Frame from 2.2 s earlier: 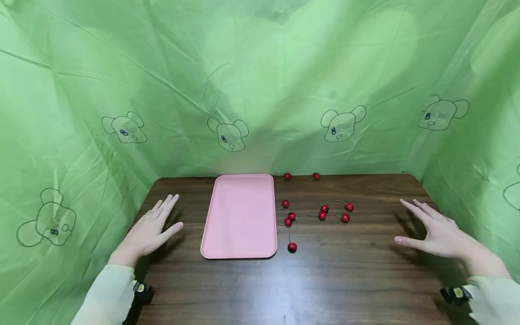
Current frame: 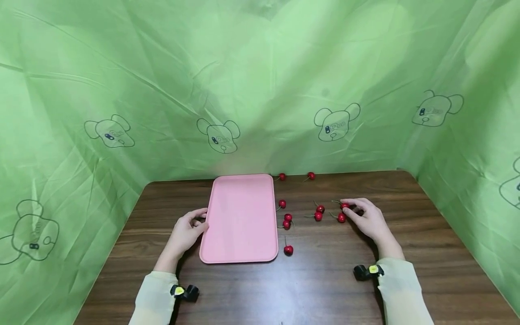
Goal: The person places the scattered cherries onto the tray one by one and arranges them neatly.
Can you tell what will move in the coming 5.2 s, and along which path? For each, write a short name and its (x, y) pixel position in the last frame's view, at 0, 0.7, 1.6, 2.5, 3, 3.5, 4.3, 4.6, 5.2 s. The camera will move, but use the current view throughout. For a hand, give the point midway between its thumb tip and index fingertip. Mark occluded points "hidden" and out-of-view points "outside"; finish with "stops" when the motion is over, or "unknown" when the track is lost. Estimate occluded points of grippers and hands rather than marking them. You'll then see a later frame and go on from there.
red cherry: (344, 207) (341, 200) (252, 184) (225, 193) (217, 198) stops
right hand: (343, 206) (338, 200) (250, 183) (222, 194) (214, 199) (217, 199) (260, 183) (285, 187) (339, 204)

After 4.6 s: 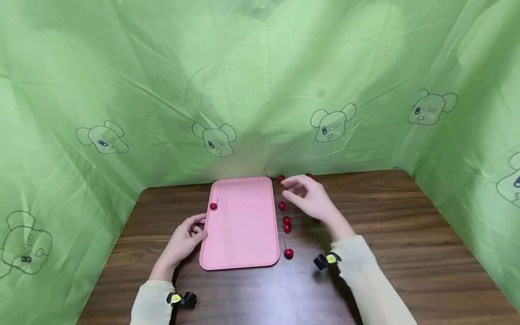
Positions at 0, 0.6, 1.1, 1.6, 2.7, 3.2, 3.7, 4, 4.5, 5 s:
red cherry: (340, 219) (340, 219) (340, 219) (340, 219) (340, 219) (340, 219) (339, 219) (339, 219) (340, 215) (342, 208)
right hand: (283, 190) (338, 205) (345, 212) (341, 216) (342, 218) (341, 220) (341, 220) (341, 222) (342, 218) (343, 210)

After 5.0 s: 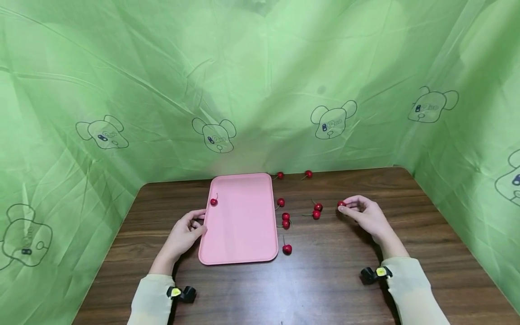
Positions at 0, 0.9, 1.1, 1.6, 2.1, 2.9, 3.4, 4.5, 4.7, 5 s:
red cherry: (341, 205) (299, 173) (285, 171) (251, 179) (229, 193) (227, 201) stops
right hand: (342, 207) (298, 176) (284, 172) (251, 180) (227, 194) (223, 202) (225, 201) (227, 201) (233, 200) (252, 197)

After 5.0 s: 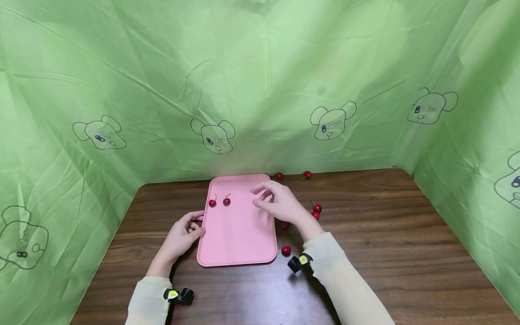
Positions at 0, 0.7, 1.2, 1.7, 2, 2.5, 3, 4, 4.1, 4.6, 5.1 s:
red cherry: (317, 208) (317, 208) (317, 208) (317, 208) (317, 208) (318, 206) (317, 207) (321, 203) (321, 202) (319, 198) (316, 191)
right hand: (251, 198) (302, 197) (318, 196) (320, 201) (319, 204) (318, 206) (317, 208) (321, 204) (322, 204) (320, 202) (316, 192)

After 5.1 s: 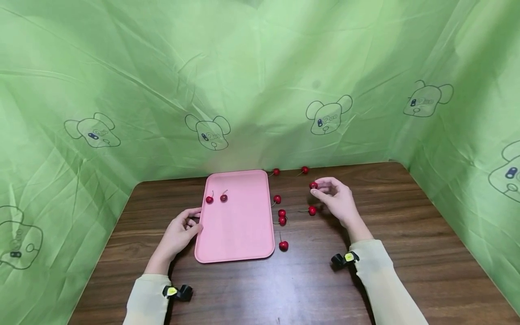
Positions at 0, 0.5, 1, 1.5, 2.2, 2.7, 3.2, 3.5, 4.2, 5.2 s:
red cherry: (313, 186) (295, 173) (264, 172) (243, 186) (237, 194) stops
right hand: (313, 187) (294, 175) (263, 175) (242, 188) (235, 196) (235, 198) (237, 198) (236, 198) (237, 188) (291, 200)

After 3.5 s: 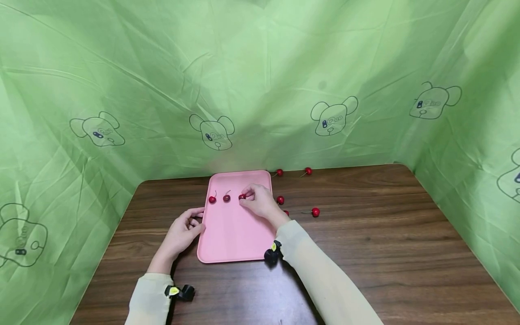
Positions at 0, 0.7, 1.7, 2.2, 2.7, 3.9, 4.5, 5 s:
right hand: (239, 199) (240, 189) (294, 201) (312, 201) (314, 207) (315, 212) stops

